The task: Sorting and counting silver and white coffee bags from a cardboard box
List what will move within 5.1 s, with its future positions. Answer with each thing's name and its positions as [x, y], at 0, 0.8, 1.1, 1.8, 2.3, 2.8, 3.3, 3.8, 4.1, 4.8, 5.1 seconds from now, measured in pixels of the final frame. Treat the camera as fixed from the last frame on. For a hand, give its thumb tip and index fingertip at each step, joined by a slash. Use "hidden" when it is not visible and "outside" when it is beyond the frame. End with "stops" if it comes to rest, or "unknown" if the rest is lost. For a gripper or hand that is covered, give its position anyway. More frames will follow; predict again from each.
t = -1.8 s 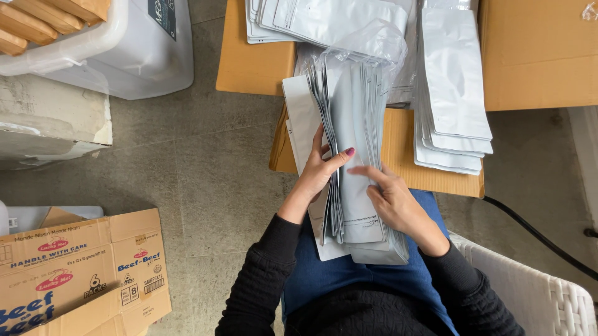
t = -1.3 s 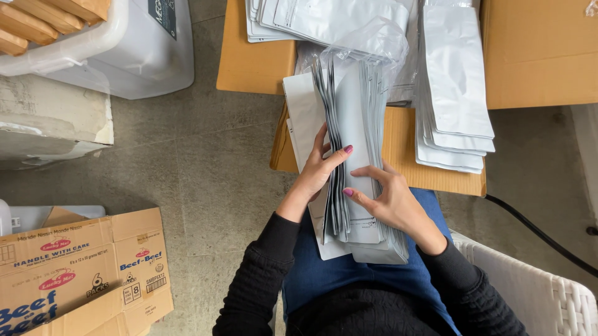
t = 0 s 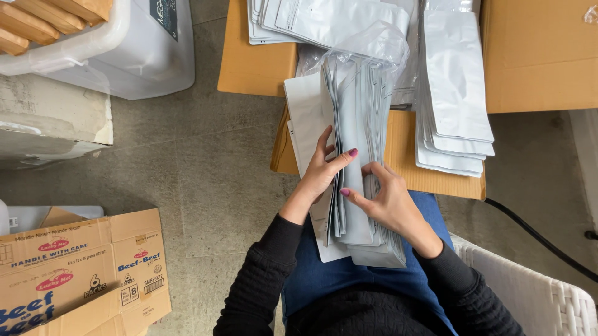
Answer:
stack of silver coffee bags: [358, 159] [359, 159] [359, 159] [360, 158] [345, 161] [341, 160] [336, 159] [340, 159] stops
left hand: [357, 148]/[329, 125] [356, 149]/[327, 129] [356, 149]/[327, 129] [357, 149]/[327, 128] [362, 159]/[325, 126] [352, 159]/[326, 127] [343, 162]/[323, 129] stops
right hand: [350, 190]/[359, 177] [351, 195]/[356, 172] [339, 199]/[356, 170] [349, 183]/[383, 143] [359, 178]/[354, 153] [360, 179]/[351, 162] [370, 184]/[359, 164] [374, 179]/[360, 155] [352, 183]/[351, 172] [359, 183]/[358, 182] [367, 181]/[364, 181]

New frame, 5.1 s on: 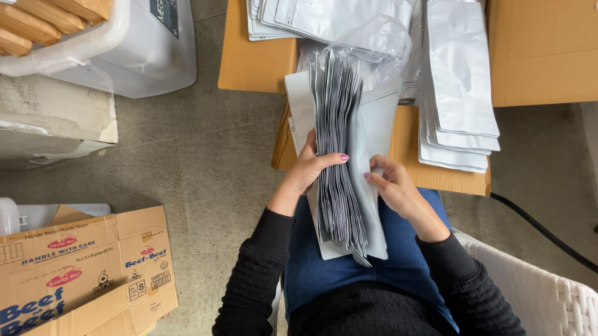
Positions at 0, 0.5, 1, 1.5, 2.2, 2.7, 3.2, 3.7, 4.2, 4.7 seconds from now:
stack of silver coffee bags: [343, 155] [342, 155] [341, 155] [342, 154] [344, 153] [343, 154] [344, 155] [343, 156] [351, 157] [324, 155]
left hand: [346, 156]/[326, 125] [345, 157]/[325, 124] [347, 157]/[326, 124] [346, 156]/[326, 126] [345, 157]/[325, 125] [344, 157]/[324, 125] [343, 157]/[323, 128] [344, 158]/[324, 128] [361, 153]/[317, 115] [324, 132]/[316, 98]
right hand: [369, 177]/[367, 177] [383, 171]/[358, 149] [356, 181]/[354, 166] [364, 177]/[352, 169] [390, 179]/[374, 138] [388, 180]/[378, 160] [388, 181]/[366, 159] [385, 182]/[361, 157] [379, 178]/[376, 138] [337, 187]/[327, 164]

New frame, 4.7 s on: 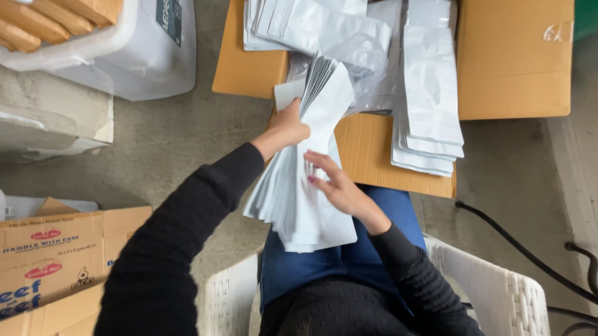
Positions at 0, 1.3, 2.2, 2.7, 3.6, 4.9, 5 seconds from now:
stack of silver coffee bags: [305, 149] [319, 148] [313, 153] stops
left hand: [305, 127]/[300, 97] [337, 160]/[302, 125] [328, 167]/[303, 129] [333, 168]/[300, 126] [326, 168]/[299, 126] stops
right hand: [312, 174]/[304, 153] [326, 176]/[326, 144] [341, 189]/[330, 156] [351, 187]/[341, 153] [353, 181]/[347, 152] [338, 189]/[339, 160] [347, 188]/[342, 163]

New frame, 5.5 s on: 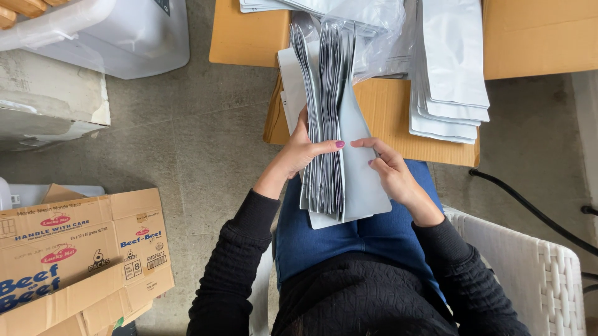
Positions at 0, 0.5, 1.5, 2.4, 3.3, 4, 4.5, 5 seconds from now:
right hand: [374, 162]/[352, 142] [376, 158]/[358, 144] [344, 174]/[357, 162] [367, 165]/[347, 155] [388, 173]/[375, 122] [344, 178]/[349, 168] [366, 168]/[364, 174] [382, 169]/[355, 156]

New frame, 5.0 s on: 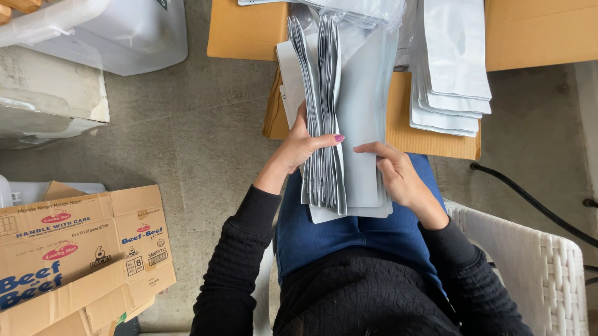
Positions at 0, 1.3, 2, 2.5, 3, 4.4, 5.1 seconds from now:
right hand: [382, 163]/[355, 150] [345, 170]/[344, 157] [350, 163]/[344, 161] [355, 161]/[344, 160] [367, 163]/[355, 161] [346, 162]/[340, 158] [375, 170]/[355, 128]

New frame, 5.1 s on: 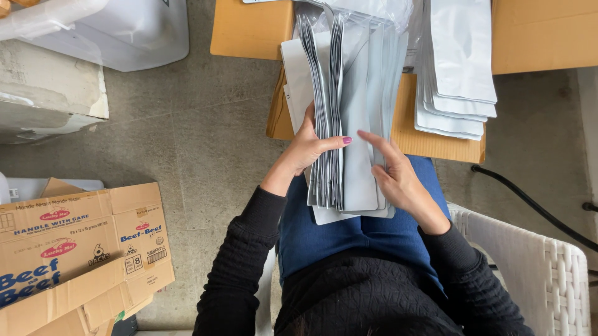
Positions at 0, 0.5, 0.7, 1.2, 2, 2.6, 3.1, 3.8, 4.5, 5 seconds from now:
right hand: [381, 172]/[362, 130] [353, 166]/[351, 161] [350, 167]/[350, 160] [380, 169]/[372, 130] [360, 164]/[349, 159] [349, 172]/[351, 158] [359, 164]/[352, 160] [349, 169]/[352, 160] [376, 166]/[357, 154] [352, 164]/[350, 154]

